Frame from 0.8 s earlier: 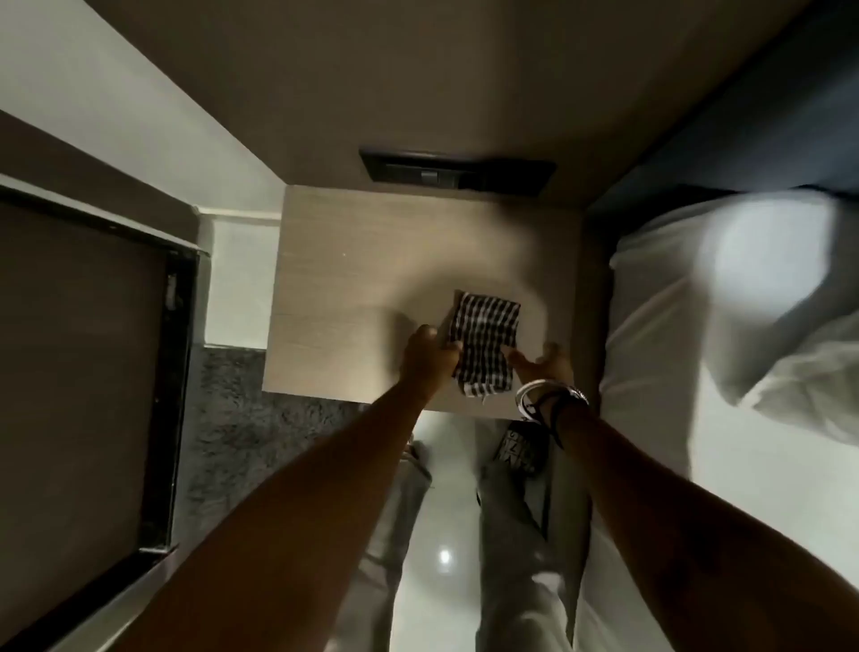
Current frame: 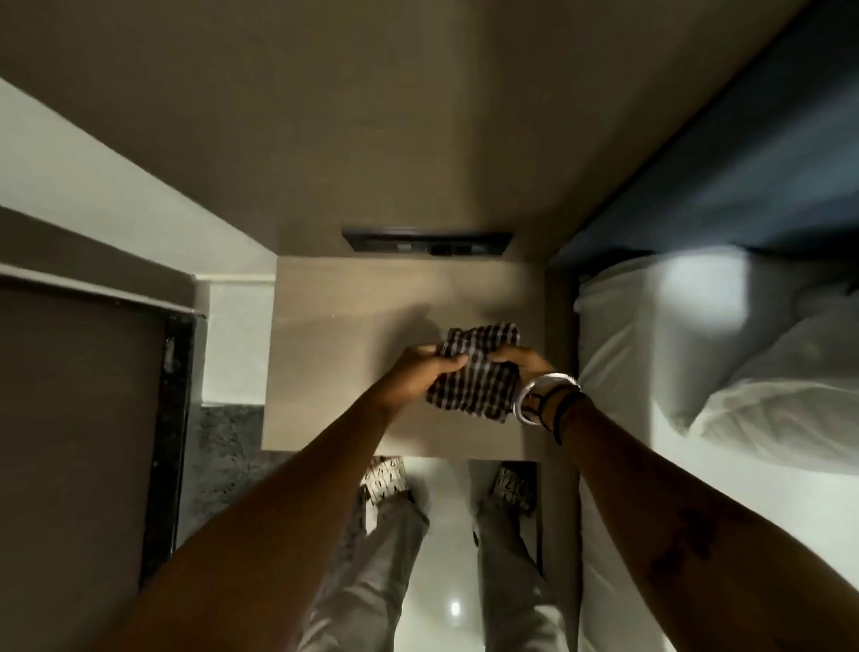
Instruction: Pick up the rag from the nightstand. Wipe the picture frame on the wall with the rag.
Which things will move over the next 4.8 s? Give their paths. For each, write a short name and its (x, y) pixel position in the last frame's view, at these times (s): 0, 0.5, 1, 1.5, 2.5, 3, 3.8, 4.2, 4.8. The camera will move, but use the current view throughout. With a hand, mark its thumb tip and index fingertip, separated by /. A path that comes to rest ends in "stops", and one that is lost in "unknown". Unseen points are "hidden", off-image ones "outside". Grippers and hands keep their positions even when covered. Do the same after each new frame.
black and white checkered rag: (476, 371) (687, 258) hidden hidden hidden hidden hidden hidden hidden
left hand: (467, 363)/(465, 357) (652, 198)/(645, 175) unknown
right hand: (487, 361)/(473, 359) outside/(662, 197) unknown

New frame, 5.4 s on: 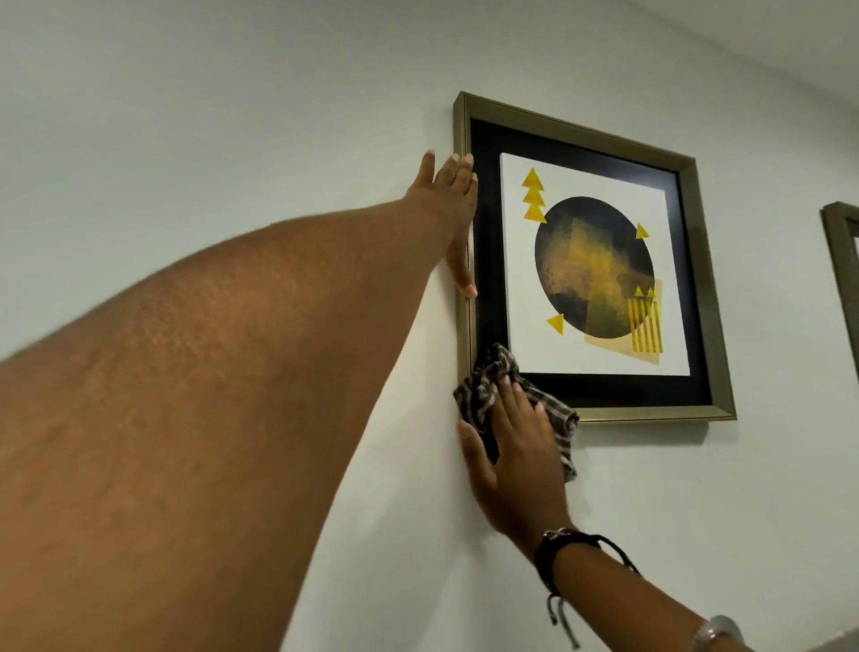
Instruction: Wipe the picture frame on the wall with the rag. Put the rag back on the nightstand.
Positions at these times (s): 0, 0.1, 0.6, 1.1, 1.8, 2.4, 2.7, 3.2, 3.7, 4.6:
black and white checkered rag: (517, 409) (545, 410) (669, 406) (503, 429) (516, 234) (500, 359) (511, 382) (679, 412) (552, 413) outside
left hand: (471, 289)/(471, 168) (477, 289)/(477, 165) (479, 288)/(480, 165) (481, 306)/(476, 195) (483, 220)/(481, 183) (466, 275)/(468, 174) (450, 257)/(455, 148) (483, 286)/(486, 179) (482, 282)/(481, 202) outside
right hand: (464, 422)/(489, 381) (505, 421)/(518, 390) (615, 374)/(639, 395) (445, 445)/(487, 390) (444, 262)/(477, 202) (437, 402)/(474, 321) (474, 426)/(484, 361) (637, 412)/(649, 407) (505, 440)/(519, 404) outside

